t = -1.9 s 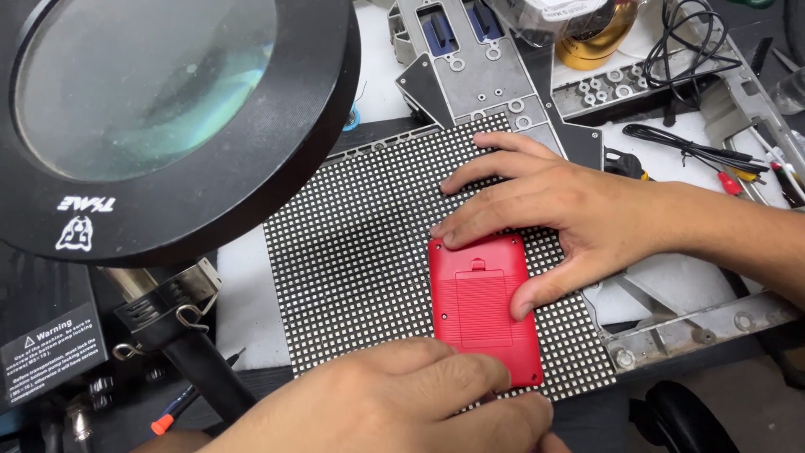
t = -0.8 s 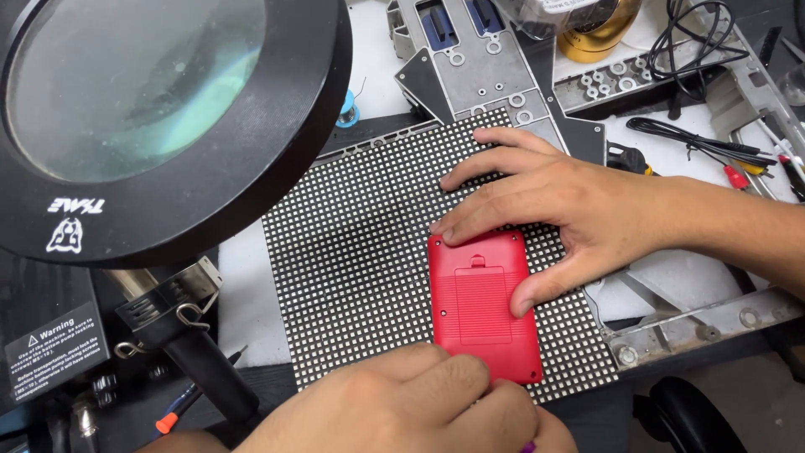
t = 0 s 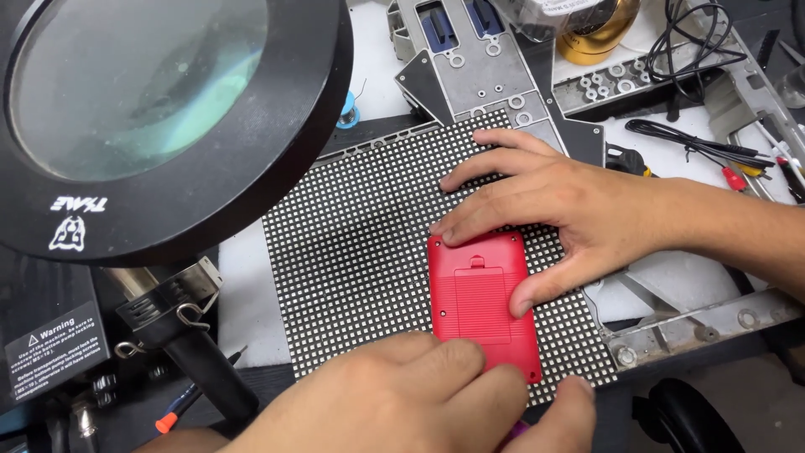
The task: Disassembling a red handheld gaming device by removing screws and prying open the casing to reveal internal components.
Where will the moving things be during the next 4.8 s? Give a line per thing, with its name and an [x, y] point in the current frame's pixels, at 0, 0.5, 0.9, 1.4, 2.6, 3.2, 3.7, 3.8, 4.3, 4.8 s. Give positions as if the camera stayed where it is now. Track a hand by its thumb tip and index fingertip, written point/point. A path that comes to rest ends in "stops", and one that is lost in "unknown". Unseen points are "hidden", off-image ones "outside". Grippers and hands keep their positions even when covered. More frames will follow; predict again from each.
small red battery cover: [482, 306] [482, 306] [482, 306] [482, 306] [474, 305] [492, 313] [368, 303] [363, 300] [369, 268] [369, 268]
small black screwdriver with purple cap: [513, 432] [495, 431] [469, 356] hidden [455, 242] [472, 240] [357, 251] [364, 245] [436, 328] [393, 281]
left hand: [493, 395]/[565, 385] [485, 403]/[538, 413] [478, 357]/[521, 330] [485, 298]/[449, 268] [480, 290]/[458, 255] [514, 304]/[492, 278] [391, 281]/[358, 292] [385, 267]/[354, 278] [444, 335]/[415, 316] [392, 287]/[388, 280]
right hand: [517, 316]/[448, 240] [513, 318]/[442, 239] [512, 315]/[442, 239] [532, 325]/[447, 238] [561, 321]/[489, 235] [540, 323]/[464, 242] [522, 322]/[436, 230] [520, 320]/[434, 229] [547, 370]/[429, 222] [531, 376]/[423, 224]

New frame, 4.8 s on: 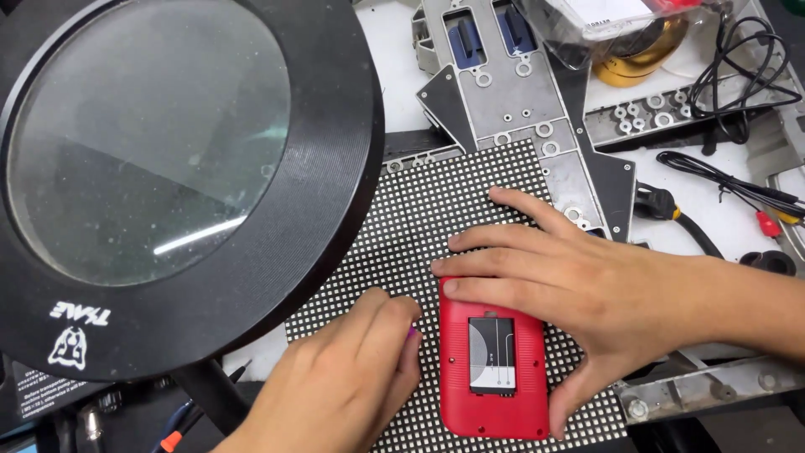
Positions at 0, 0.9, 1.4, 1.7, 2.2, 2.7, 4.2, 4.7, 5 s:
red handheld game console body with circuit board: [493, 359] [504, 379] [508, 365] [508, 357] [507, 355] [507, 354] [504, 367] [498, 356] [498, 350]
red back shell with battery: [493, 357] [501, 376] [505, 361] [505, 353] [504, 352] [504, 349] [501, 369] [497, 362] [495, 356]
small black screwdriver with purple cap: [411, 333] [397, 415] stops
left hand: [410, 338]/[405, 332] outside/[469, 366] [523, 440]/[487, 355] [525, 442]/[498, 352] outside/[500, 357] outside/[499, 357] [510, 422]/[459, 352] [502, 406]/[445, 332] [505, 404]/[435, 326]
right hand: [550, 451]/[450, 288] [553, 451]/[488, 308] [575, 447]/[484, 296] [557, 437]/[486, 300] [561, 433]/[486, 299] [555, 422]/[490, 288] [527, 442]/[509, 310] [521, 428]/[499, 299] [520, 428]/[492, 292]

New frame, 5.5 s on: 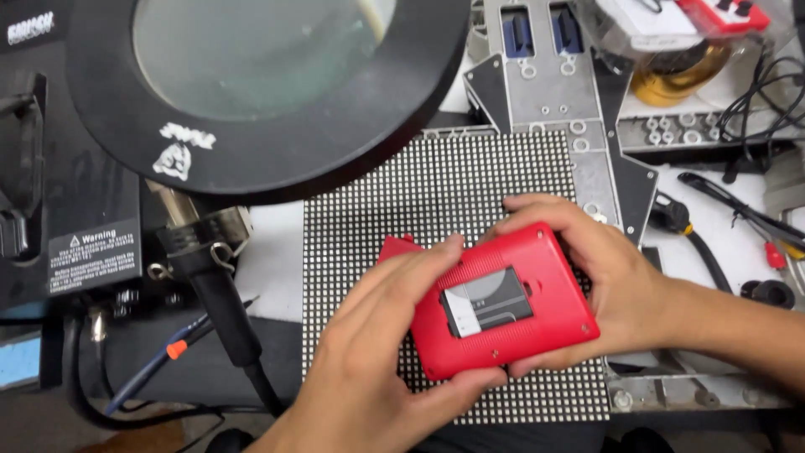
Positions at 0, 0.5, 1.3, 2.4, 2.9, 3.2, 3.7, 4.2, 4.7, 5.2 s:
red handheld game console body with circuit board: [498, 308] [519, 308] [514, 296] [512, 299] [510, 301] [510, 299] [512, 298] [510, 300] [508, 302] [503, 303]
red back shell with battery: [493, 305] [498, 280] [464, 225] [399, 201] [401, 203] [399, 202] [399, 199] [387, 178] [355, 190] [357, 200]
left hand: [503, 376]/[455, 249] [497, 363]/[470, 242] [434, 289]/[448, 219] [342, 223]/[404, 238] [336, 223]/[404, 249] [335, 220]/[401, 255] [337, 214]/[406, 230] [377, 224]/[366, 159] [359, 224]/[315, 236] [355, 240]/[329, 196]

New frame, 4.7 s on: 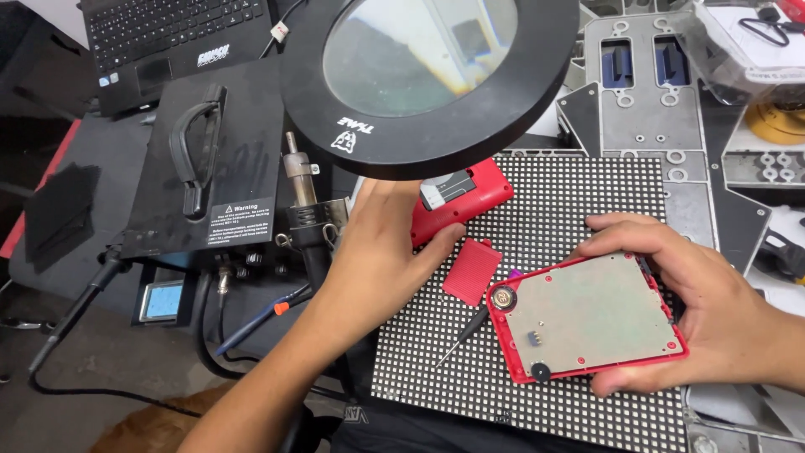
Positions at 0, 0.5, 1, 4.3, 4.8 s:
red handheld game console body with circuit board: [585, 317] [581, 315] [570, 307] [609, 317] [598, 312]
red back shell with battery: [453, 198] [454, 205] [418, 214] [385, 235] [407, 228]
left hand: [453, 226]/[415, 231] [449, 237]/[432, 199] [416, 283]/[410, 275] [358, 268]/[354, 228] [381, 255]/[371, 235]
right hand: [608, 392]/[591, 251] [599, 390]/[584, 248] [584, 369]/[576, 241] [664, 298]/[614, 255] unknown

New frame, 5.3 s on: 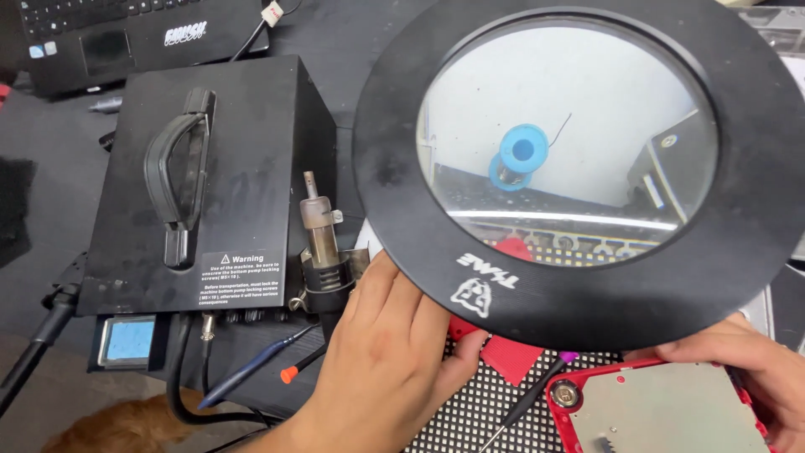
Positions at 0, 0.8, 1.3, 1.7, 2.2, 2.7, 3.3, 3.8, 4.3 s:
red back shell with battery: [484, 302] [478, 319] [487, 289] stops
left hand: [472, 320]/[443, 295] [468, 296]/[491, 281] [446, 238]/[451, 232] [400, 153]/[397, 152] [480, 263]/[461, 264] [454, 274]/[436, 286] [426, 292]/[430, 296] [429, 297]/[440, 300] [430, 299]/[447, 299]
right hand: [722, 443]/[669, 351] outside/[656, 348] outside/[657, 344] outside/[660, 349] outside/[660, 342] outside/[660, 355] stops

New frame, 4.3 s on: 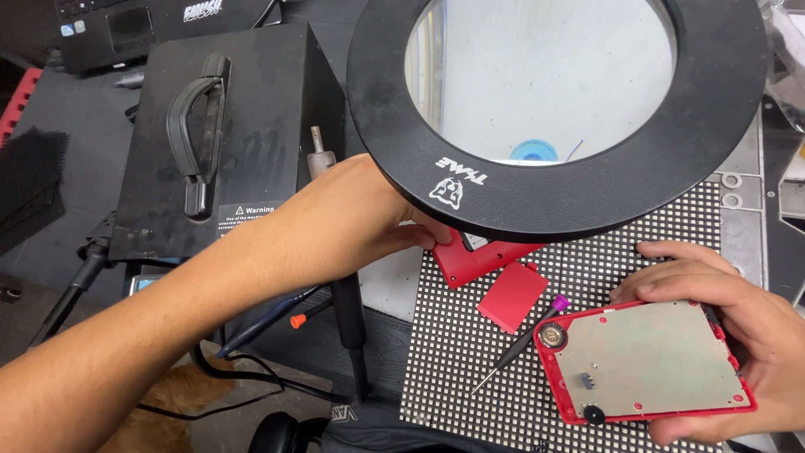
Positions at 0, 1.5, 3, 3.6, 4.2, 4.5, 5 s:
red handheld game console body with circuit board: [643, 361] [681, 345] [671, 337] [667, 343] [672, 346] [688, 347] [724, 322]
left hand: [429, 245]/[445, 245] [615, 370]/[667, 285] [661, 396]/[706, 319] [650, 401]/[794, 363] [647, 406]/[783, 372] [670, 413]/[803, 377] [704, 370]/outside
right hand: [655, 443]/[647, 293] [692, 448]/[754, 299] [667, 416]/[729, 285] [665, 427]/[705, 283] [670, 431]/[706, 281] [682, 434]/[720, 282] [714, 441]/outside

